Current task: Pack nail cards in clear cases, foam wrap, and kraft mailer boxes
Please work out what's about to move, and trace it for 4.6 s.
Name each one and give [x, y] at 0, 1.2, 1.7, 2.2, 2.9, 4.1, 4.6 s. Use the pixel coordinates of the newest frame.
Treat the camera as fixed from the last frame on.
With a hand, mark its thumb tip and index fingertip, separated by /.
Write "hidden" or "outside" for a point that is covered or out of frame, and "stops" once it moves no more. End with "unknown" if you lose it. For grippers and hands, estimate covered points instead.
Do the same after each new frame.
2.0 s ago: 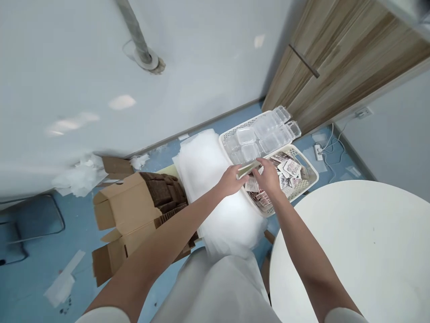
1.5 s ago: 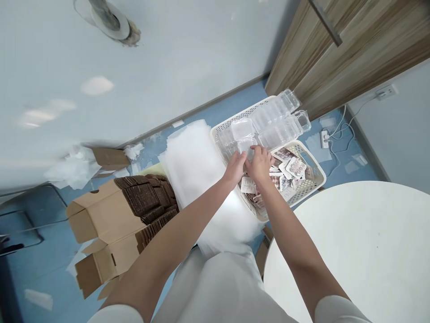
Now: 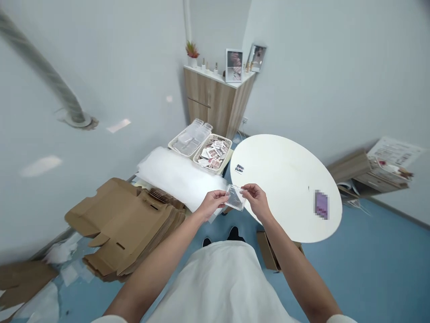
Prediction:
clear plastic hinged case: [235, 197] [308, 202] [305, 203] [298, 202] [299, 198] [292, 202] [287, 202]
left hand: [230, 198]/[231, 195] [295, 202]/[285, 194] [300, 213]/[296, 192] [291, 209]/[293, 190] [292, 208]/[294, 191] [285, 210]/[283, 202] [280, 207]/[278, 199]
right hand: [245, 191]/[244, 189] [308, 213]/[311, 199] [308, 216]/[312, 200] [299, 215]/[303, 200] [304, 211]/[305, 199] [303, 207]/[299, 202] [289, 212]/[290, 205]

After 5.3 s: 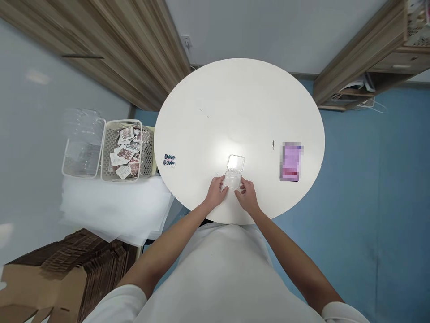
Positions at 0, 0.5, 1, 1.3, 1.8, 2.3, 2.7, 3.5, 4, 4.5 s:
clear plastic hinged case: [233, 177] [232, 178] [233, 176] [233, 176] [233, 176] [233, 176] [233, 176] [233, 174] [232, 176] [222, 193]
white card of dark press-on nails: [169, 160] [169, 160] [169, 160] [169, 160] [170, 160] [192, 177] [229, 182] [232, 180] [231, 181] [219, 199]
left hand: [227, 187]/[226, 176] [226, 190]/[224, 177] [171, 178]/[171, 167] [167, 169]/[166, 152] [168, 168]/[169, 154] [189, 183]/[192, 167] [222, 191]/[227, 175] [226, 189]/[226, 170] [223, 186]/[225, 178] [212, 200]/[213, 190]
right hand: [236, 191]/[241, 176] [237, 192]/[242, 178] [209, 184]/[214, 170] [180, 172]/[183, 158] [178, 169]/[181, 156] [200, 186]/[203, 170] [234, 192]/[237, 177] [237, 190]/[239, 174] [238, 186]/[241, 174] [233, 191]/[232, 185]

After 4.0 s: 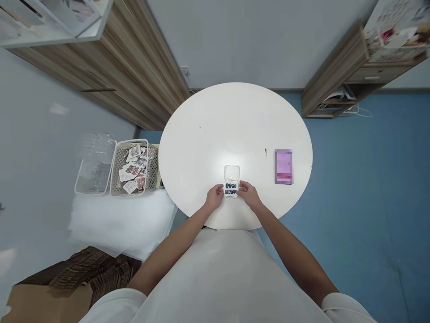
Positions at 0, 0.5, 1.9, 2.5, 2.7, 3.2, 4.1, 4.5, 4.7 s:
clear plastic hinged case: [231, 184] [221, 199] [219, 206] [226, 200] [219, 202] [184, 186] [170, 171] stops
white card of dark press-on nails: [230, 188] [220, 204] [219, 207] [226, 201] [219, 203] [184, 186] [170, 171] stops
left hand: [223, 194]/[225, 187] [213, 206]/[213, 197] [212, 216]/[218, 204] [220, 209]/[220, 198] [213, 211]/[211, 198] [183, 194]/[181, 184] [172, 181]/[166, 171] [170, 213]/[164, 207] [159, 233]/[155, 228]
right hand: [237, 193]/[239, 182] [231, 196]/[230, 191] [227, 218]/[233, 205] [232, 208]/[238, 197] [225, 207]/[230, 198] [188, 193]/[196, 183] [175, 180]/[185, 168] [179, 204]/[182, 195] [167, 222]/[166, 215]

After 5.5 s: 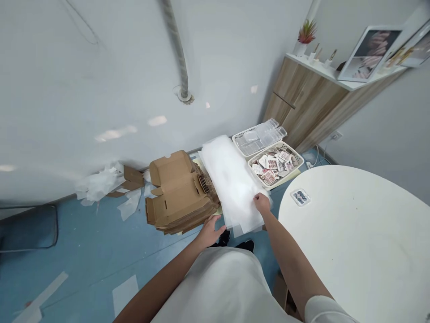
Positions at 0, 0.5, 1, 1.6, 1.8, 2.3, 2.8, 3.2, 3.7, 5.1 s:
white foam wrap sheet: [234, 182] [230, 178] [229, 180] [270, 205] [306, 237] [325, 261] [333, 260] [335, 252] [348, 260] [355, 268]
left hand: [225, 226]/[222, 217] [243, 204]/[243, 201] [247, 203]/[248, 207] [266, 218]/[252, 206] [296, 245]/[282, 227] [297, 255]/[303, 248] [302, 253]/[308, 245] [299, 242]/[304, 233] [322, 275]/[327, 256] [293, 197]/[292, 191]
right hand: [256, 199]/[255, 199] [249, 198]/[248, 198] [248, 202]/[249, 196] [311, 232]/[309, 218] [351, 279]/[361, 273] [354, 306]/[350, 293] [379, 294]/[384, 286] [336, 284]/[336, 263] [332, 281]/[344, 270] [307, 222]/[308, 211]

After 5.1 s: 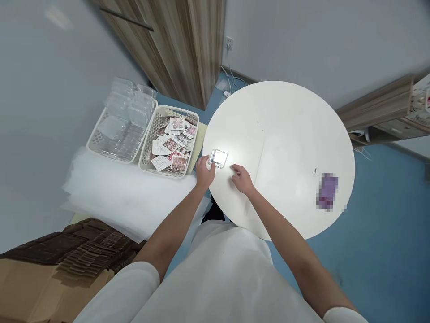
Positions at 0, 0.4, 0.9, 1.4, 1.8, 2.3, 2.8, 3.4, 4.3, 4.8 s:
clear plastic hinged case: [218, 159] [222, 161] [269, 194] [269, 193] [266, 202] [266, 202] [266, 202] [266, 202] [270, 213] [262, 221]
white card of dark press-on nails: [218, 160] [221, 162] [269, 194] [269, 194] [266, 202] [266, 202] [266, 202] [266, 202] [270, 213] hidden
white foam wrap sheet: [275, 184] [275, 184] [275, 184] [275, 184] [275, 184] [277, 190] [275, 191] [275, 185] [278, 188] [272, 199]
left hand: [214, 164]/[210, 157] [217, 168]/[214, 158] [262, 205]/[265, 191] [263, 214]/[262, 196] [250, 213]/[252, 209] [246, 214]/[247, 215] [251, 211]/[250, 208] [251, 207]/[249, 207] [264, 221]/[271, 210] [264, 231]/[265, 223]
right hand: [235, 177]/[232, 165] [229, 177]/[226, 163] [278, 210]/[274, 197] [276, 219]/[277, 204] [275, 220]/[272, 217] [279, 230]/[275, 228] [283, 226]/[278, 227] [283, 213]/[280, 213] [280, 219]/[277, 214] [268, 229]/[265, 223]

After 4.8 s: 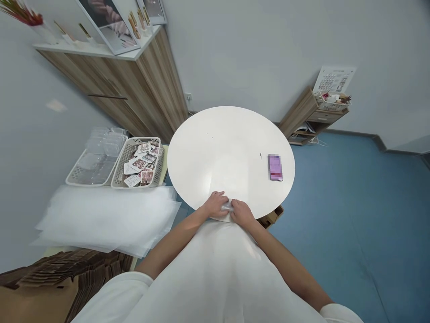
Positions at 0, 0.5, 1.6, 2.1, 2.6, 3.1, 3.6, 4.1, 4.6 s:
clear plastic hinged case: [228, 206] [229, 198] [228, 190] [231, 205] [231, 192] [229, 193] hidden hidden hidden
left hand: [229, 212]/[230, 206] [224, 201]/[227, 199] [225, 200]/[227, 189] [228, 209]/[228, 201] [219, 191]/[215, 195] [215, 194]/[214, 188] [229, 198]/[231, 188] [220, 178]/[219, 181] [217, 189]/[212, 191]
right hand: [235, 212]/[231, 208] [234, 202]/[233, 199] [234, 200]/[230, 192] [236, 210]/[235, 204] [239, 191]/[237, 188] [240, 190]/[242, 183] [235, 199]/[232, 192] [236, 176]/[236, 176] [248, 192]/[248, 193]

